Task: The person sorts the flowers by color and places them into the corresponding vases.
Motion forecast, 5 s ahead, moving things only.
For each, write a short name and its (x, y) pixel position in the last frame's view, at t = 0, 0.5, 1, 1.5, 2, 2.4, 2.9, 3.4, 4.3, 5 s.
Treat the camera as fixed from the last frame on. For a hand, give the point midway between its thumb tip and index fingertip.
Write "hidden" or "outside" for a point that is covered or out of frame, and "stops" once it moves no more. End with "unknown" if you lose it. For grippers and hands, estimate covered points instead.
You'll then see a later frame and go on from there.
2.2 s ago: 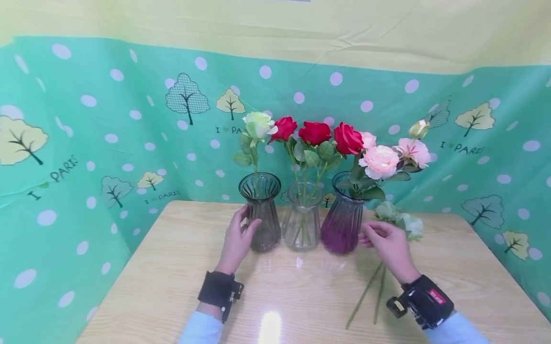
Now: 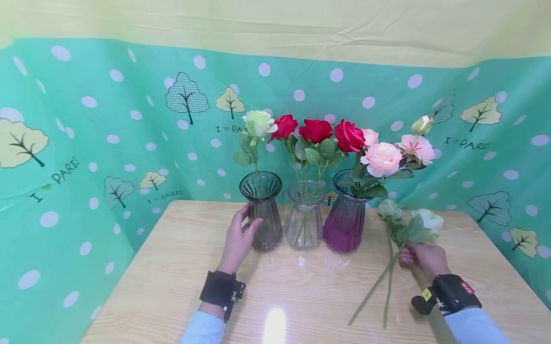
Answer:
pale green rose: (401, 248) (402, 230) (404, 206) (402, 189) (393, 182) (382, 175) (373, 172) (361, 170) (343, 166) (319, 160)
right hand: (404, 246) (410, 222) (421, 202) (411, 184) (398, 177) (391, 166) (379, 165) (370, 161) (352, 162) (329, 156)

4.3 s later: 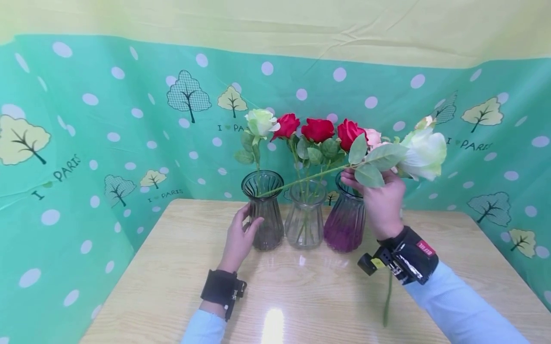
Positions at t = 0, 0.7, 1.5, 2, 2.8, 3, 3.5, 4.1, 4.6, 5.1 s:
pale green rose: (352, 166) (330, 160) (314, 163) (305, 166) (296, 168) (291, 171) (285, 167) (269, 162) (269, 160) (275, 161)
right hand: (356, 161) (333, 156) (313, 158) (303, 160) (290, 167) (285, 173) (279, 173) (262, 165) (266, 165) (276, 167)

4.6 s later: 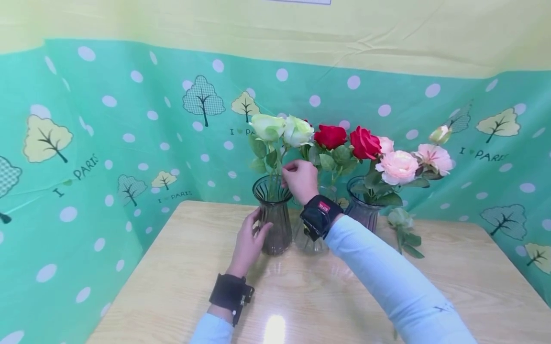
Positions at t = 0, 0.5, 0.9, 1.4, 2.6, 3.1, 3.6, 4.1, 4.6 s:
pale green rose: (281, 164) (286, 166) (294, 168) stops
pale green rose: (401, 251) (401, 251) (401, 251) (401, 251) (401, 251) (401, 251) (421, 258) (427, 258) (456, 252)
right hand: (278, 169) (288, 171) (297, 182) (314, 198) (409, 254) (407, 256) (404, 256) (406, 259) (407, 245)

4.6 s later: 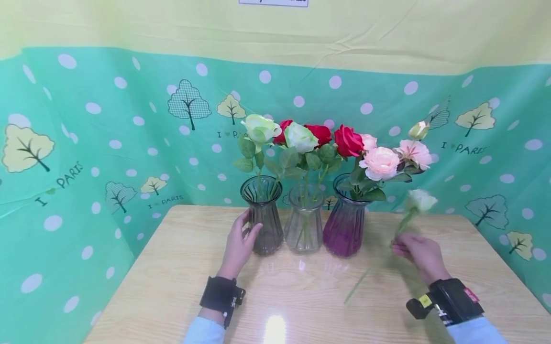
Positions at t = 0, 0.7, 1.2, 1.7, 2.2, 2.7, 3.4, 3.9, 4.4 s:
pale green rose: (394, 240) (389, 204) (380, 181) (362, 174) (332, 171) (306, 172) (281, 176) (275, 176) (273, 176)
right hand: (394, 240) (394, 201) (381, 179) (357, 171) (330, 170) (305, 174) (280, 181) (275, 182) (273, 180)

